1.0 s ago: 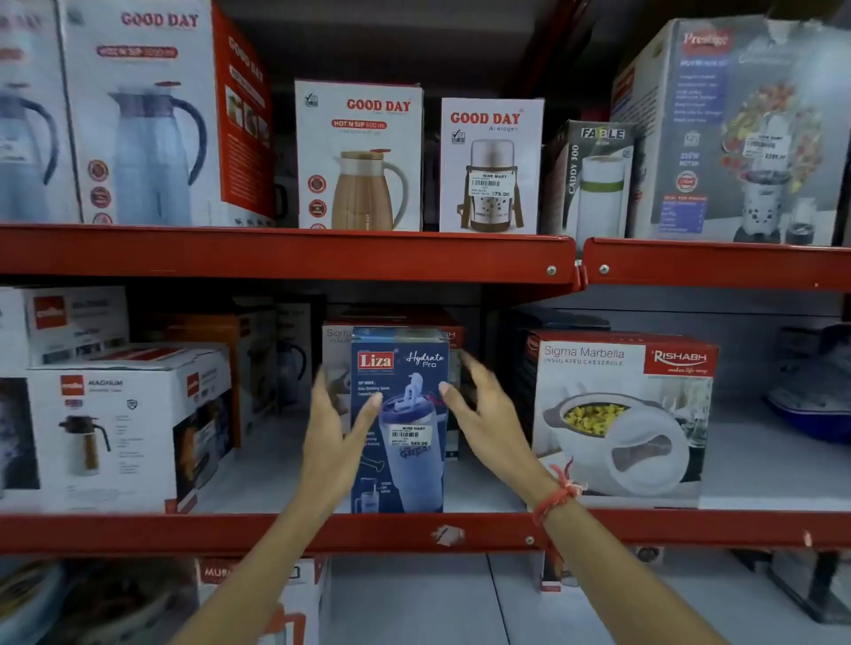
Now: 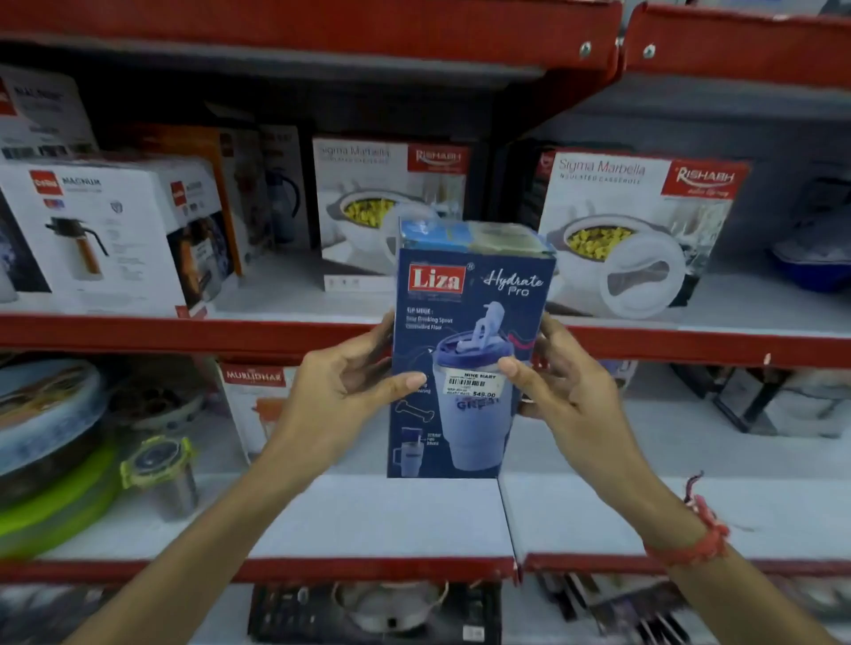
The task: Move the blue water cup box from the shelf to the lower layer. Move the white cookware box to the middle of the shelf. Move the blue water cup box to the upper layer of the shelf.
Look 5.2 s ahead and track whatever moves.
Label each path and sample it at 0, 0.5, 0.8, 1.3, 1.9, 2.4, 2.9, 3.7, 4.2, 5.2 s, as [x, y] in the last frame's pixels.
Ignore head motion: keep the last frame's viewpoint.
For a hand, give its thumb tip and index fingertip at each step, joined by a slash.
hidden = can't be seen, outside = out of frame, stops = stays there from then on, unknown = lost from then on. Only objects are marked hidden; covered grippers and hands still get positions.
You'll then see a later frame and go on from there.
blue Liza water cup box: [463, 362] [453, 470] [454, 460] [465, 422] [465, 422] [465, 422] [465, 422] [465, 422] [465, 422] [447, 471]
white Sigma Marbella casserole box: [630, 239] [630, 239] [630, 239] [630, 239] [611, 240] [542, 208] [478, 222] [396, 237] [393, 239] [387, 234]
left hand: [412, 386]/[405, 318] [424, 494]/[419, 454] [429, 481]/[419, 446] [465, 352]/[461, 335] [546, 271]/[520, 244] [450, 252]/[441, 203] [368, 277]/[360, 220] [328, 271]/[310, 239] [324, 273]/[303, 241] [422, 470]/[416, 435]
right hand: [507, 364]/[516, 301] [485, 486]/[493, 442] [487, 481]/[492, 447] [580, 330]/[585, 304] [626, 264]/[674, 240] [595, 261]/[635, 201] [556, 295]/[597, 219] [453, 277]/[479, 233] [454, 279]/[476, 238] [467, 481]/[478, 437]

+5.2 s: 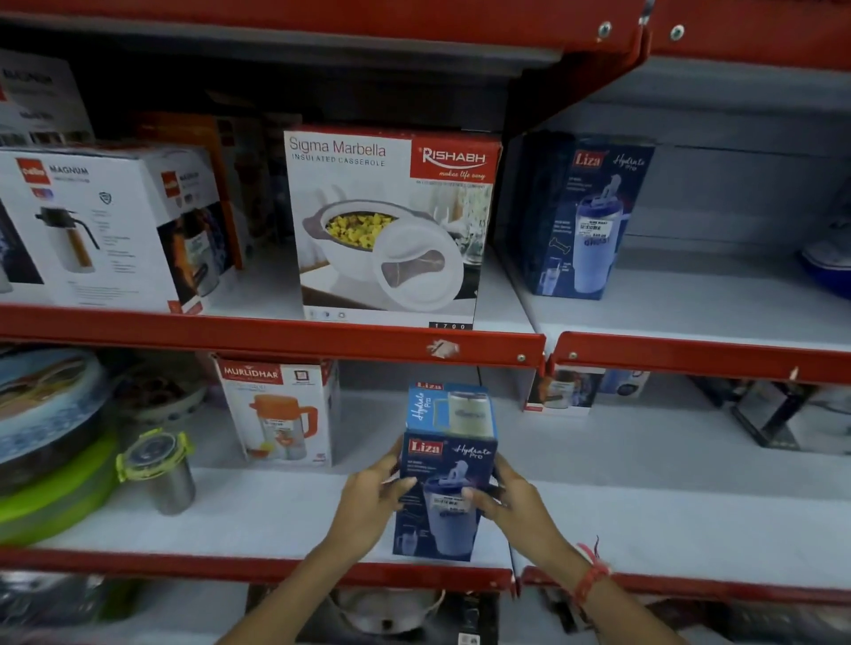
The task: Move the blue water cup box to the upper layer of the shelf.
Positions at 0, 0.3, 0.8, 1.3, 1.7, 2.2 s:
blue Liza water cup box: [443, 481] [427, 471] [448, 257] [532, 244] [642, 222] [642, 241]
left hand: [417, 478]/[413, 441] [385, 473]/[384, 427] [368, 245]/[377, 172] [463, 230]/[464, 163] [600, 224]/[579, 154] [616, 237]/[600, 187]
right hand: [464, 491]/[478, 445] [457, 477]/[457, 422] [517, 252]/[499, 191] [589, 239]/[574, 186] [698, 191]/[694, 166] [679, 229]/[678, 206]

